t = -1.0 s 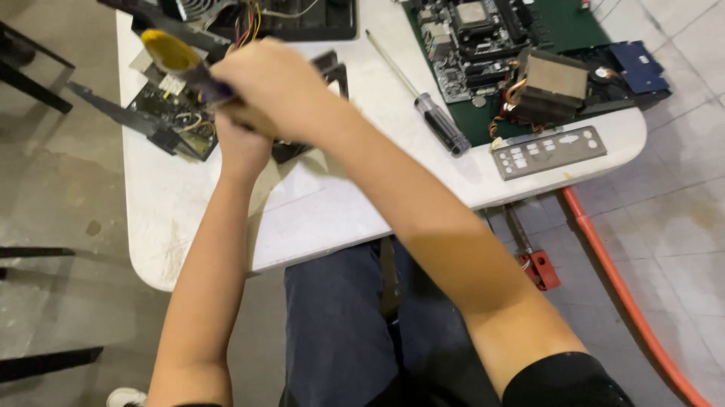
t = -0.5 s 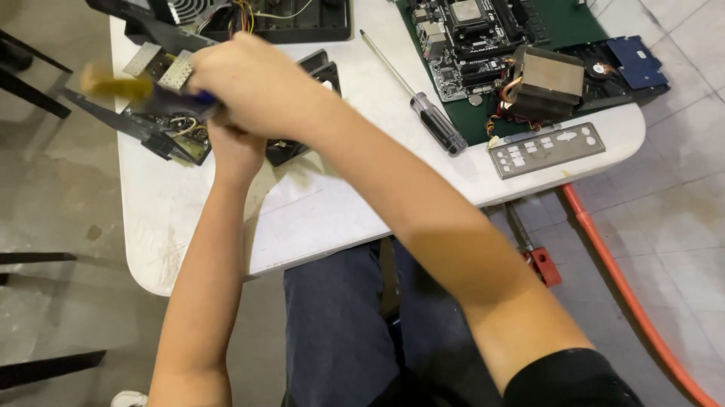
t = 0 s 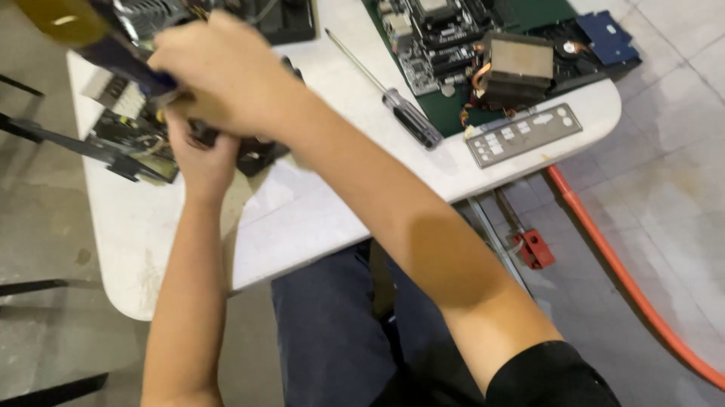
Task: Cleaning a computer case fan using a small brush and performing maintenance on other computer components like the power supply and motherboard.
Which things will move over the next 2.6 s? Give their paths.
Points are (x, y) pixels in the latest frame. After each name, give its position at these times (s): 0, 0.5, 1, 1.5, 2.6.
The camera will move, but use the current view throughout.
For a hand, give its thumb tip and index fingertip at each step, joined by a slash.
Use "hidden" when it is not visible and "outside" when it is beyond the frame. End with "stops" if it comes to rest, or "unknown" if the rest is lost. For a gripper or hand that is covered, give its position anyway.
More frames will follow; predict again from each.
small brush with blue and yellow handle: (127, 62) (117, 97) (159, 62) (149, 80) (152, 75)
left hand: (236, 113)/(202, 89) (236, 114)/(216, 116) (230, 111)/(219, 116) (232, 117)/(217, 121) (155, 115)/(179, 79)
right hand: (180, 103)/(179, 102) (166, 119)/(163, 109) (185, 84)/(185, 75) (157, 93)/(170, 89) (157, 106)/(152, 77)

